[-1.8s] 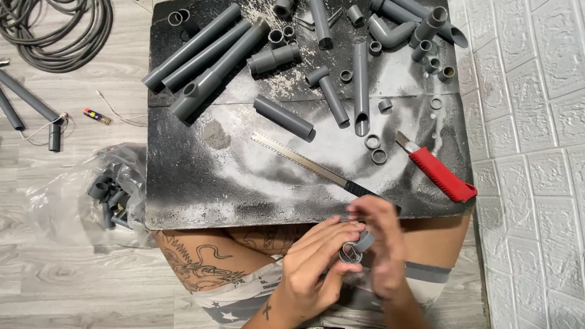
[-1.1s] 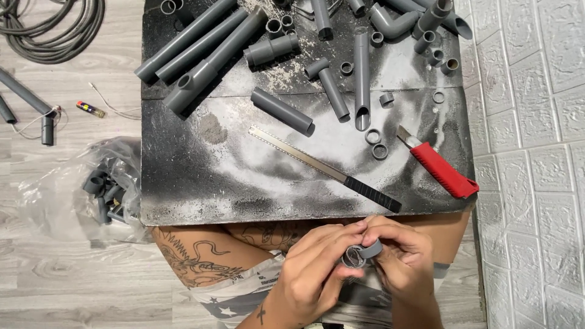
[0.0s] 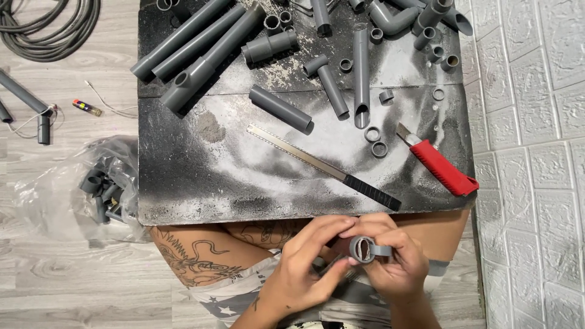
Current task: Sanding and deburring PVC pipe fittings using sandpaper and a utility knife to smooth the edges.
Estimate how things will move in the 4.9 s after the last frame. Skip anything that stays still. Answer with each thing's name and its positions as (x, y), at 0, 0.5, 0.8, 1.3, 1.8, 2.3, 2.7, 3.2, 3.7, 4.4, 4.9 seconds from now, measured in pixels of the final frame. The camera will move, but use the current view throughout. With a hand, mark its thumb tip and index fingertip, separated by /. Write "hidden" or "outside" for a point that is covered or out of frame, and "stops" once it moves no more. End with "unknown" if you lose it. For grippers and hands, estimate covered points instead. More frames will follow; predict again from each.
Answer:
gray PVC double-ring fitting: (369, 249) (358, 248) (353, 250) (352, 248) (342, 245) (339, 247) (343, 258) (341, 255) (342, 255) (346, 248) (351, 245)
folded maroon sandpaper: (346, 247) (335, 248) (330, 247) (332, 249) (326, 244) (332, 244) (333, 247) (328, 247) (327, 246) (326, 245) (329, 242)
left hand: (349, 263)/(351, 223) (350, 271)/(354, 229) (347, 267)/(350, 232) (342, 259)/(350, 223) (333, 251)/(342, 230) (336, 240)/(337, 218) (338, 260)/(344, 224) (329, 253)/(338, 231) (333, 249)/(340, 237) (332, 249)/(333, 238) (332, 248)/(333, 234)
right hand: (347, 259)/(377, 251) (351, 261)/(362, 249) (354, 259)/(360, 232) (353, 256)/(351, 229) (350, 257)/(345, 242) (343, 259)/(343, 236) (340, 265)/(347, 238) (330, 272)/(340, 237) (329, 265)/(343, 238) (329, 265)/(343, 239) (338, 260)/(347, 239)

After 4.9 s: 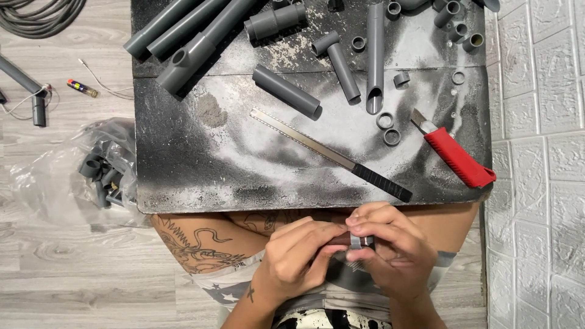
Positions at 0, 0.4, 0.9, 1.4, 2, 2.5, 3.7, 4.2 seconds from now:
gray PVC double-ring fitting: (359, 241) (358, 243) (371, 239) (368, 242) (368, 243) (358, 247) (341, 238) (358, 199)
folded maroon sandpaper: (336, 239) (335, 241) (329, 235) (338, 238) (323, 219) (309, 201) (282, 234) (300, 170)
left hand: (339, 245)/(342, 231) (339, 246)/(341, 234) (338, 242)/(336, 228) (341, 246)/(338, 229) (327, 227)/(330, 217) (308, 210)/(314, 197) (326, 248)/(301, 234) (356, 223)/(360, 186)
right hand: (345, 257)/(355, 235) (343, 264)/(353, 236) (354, 262)/(363, 236) (356, 263)/(369, 234) (344, 252)/(364, 234) (347, 256)/(361, 245) (347, 253)/(367, 240) (361, 209)/(367, 199)

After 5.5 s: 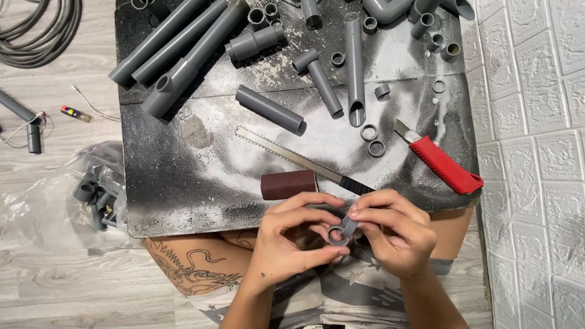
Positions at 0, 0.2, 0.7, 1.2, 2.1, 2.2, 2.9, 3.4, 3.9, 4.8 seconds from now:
gray PVC double-ring fitting: (342, 231) (340, 239) (339, 239) (341, 222) (329, 219) (328, 221) (341, 227) (347, 225) (353, 224) (344, 228)
red utility knife: (440, 160) (440, 160) (440, 160) (440, 160) (425, 155) (424, 155) (417, 260) (417, 255) (421, 259) (434, 267)
left hand: (343, 251)/(337, 224) (340, 259)/(341, 231) (345, 265)/(349, 236) (349, 240)/(342, 219) (340, 229)/(325, 212) (336, 232)/(323, 214) (340, 246)/(339, 221) (347, 245)/(347, 219) (348, 236)/(349, 215) (343, 240)/(340, 215)
right hand: (355, 220)/(354, 216) (350, 229)/(347, 223) (359, 239)/(351, 231) (345, 250)/(342, 231) (413, 161)/(431, 136) (413, 159)/(426, 138) (397, 272)/(396, 217) (393, 259)/(390, 215) (395, 267)/(405, 213) (421, 269)/(418, 219)

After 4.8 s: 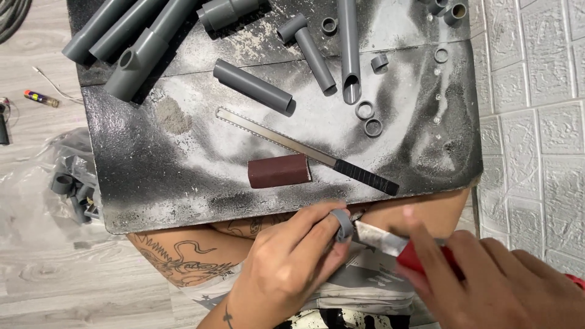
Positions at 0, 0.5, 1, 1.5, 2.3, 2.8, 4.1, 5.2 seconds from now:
gray PVC double-ring fitting: (342, 225) (343, 242) (344, 242) (345, 237) (340, 273) (340, 278) (336, 265) (328, 251)
red utility knife: (439, 260) (444, 290) (440, 289) (444, 280) (406, 287) (403, 287) (394, 288) (383, 267)
left hand: (341, 238)/(337, 212) (344, 264)/(350, 233) (340, 266)/(349, 234) (343, 265)/(348, 229) (336, 277)/(340, 279) (336, 297)/(341, 290) (334, 278)/(326, 279) (328, 265)/(326, 257)
right hand: (423, 259)/(421, 207) (419, 292)/(412, 239) (415, 294)/(411, 239) (424, 286)/(420, 232) (346, 292)/(348, 251) (345, 291)/(352, 265) (386, 299)/(371, 268) (376, 286)/(360, 255)

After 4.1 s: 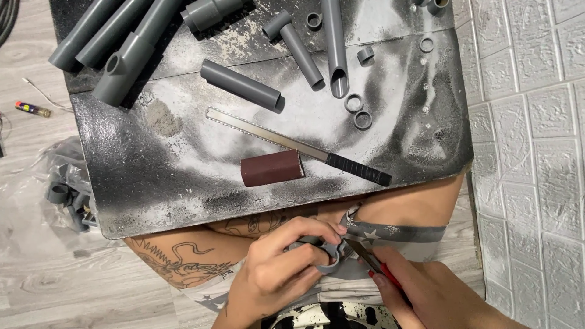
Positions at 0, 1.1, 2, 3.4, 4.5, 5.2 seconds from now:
gray PVC double-ring fitting: (329, 256) (322, 244) (305, 248) (312, 251) (318, 251) (319, 251)
red utility knife: (388, 277) (373, 259) (377, 272) (372, 267) stops
left hand: (328, 269)/(320, 270) (322, 257)/(320, 250) (317, 256)/(303, 252) (319, 256)/(308, 259) (329, 255)/(314, 259) (330, 254)/(313, 263)
right hand: (383, 288)/(367, 259) (371, 276)/(355, 246) (373, 286)/(351, 257) (371, 279)/(347, 244) (379, 283)/(352, 241) (376, 282)/(338, 230)

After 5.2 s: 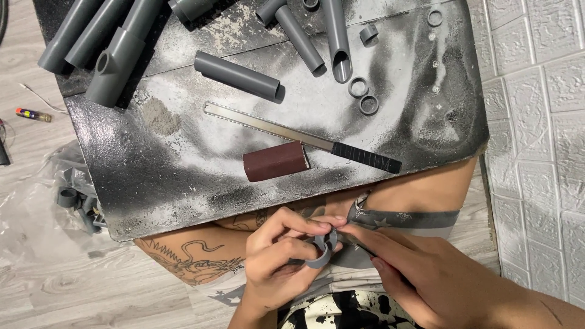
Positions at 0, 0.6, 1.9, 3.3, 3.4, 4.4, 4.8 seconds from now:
gray PVC double-ring fitting: (323, 249) (326, 251) (331, 254) (324, 264) (323, 263) (334, 257) (334, 258)
red utility knife: (379, 260) (383, 260) (395, 262) (408, 275) (408, 275) (394, 267) (404, 266)
left hand: (334, 252)/(318, 261) (320, 260)/(320, 267) (331, 254)/(327, 263) (336, 273)/(309, 268) (334, 272)/(308, 266) (348, 273)/(324, 263) (346, 277)/(322, 267)
right hand: (384, 277)/(343, 226) (386, 270)/(342, 234) (385, 263)/(343, 246) (386, 274)/(391, 293) (386, 273)/(395, 293) (404, 285)/(367, 248) (400, 281)/(364, 259)

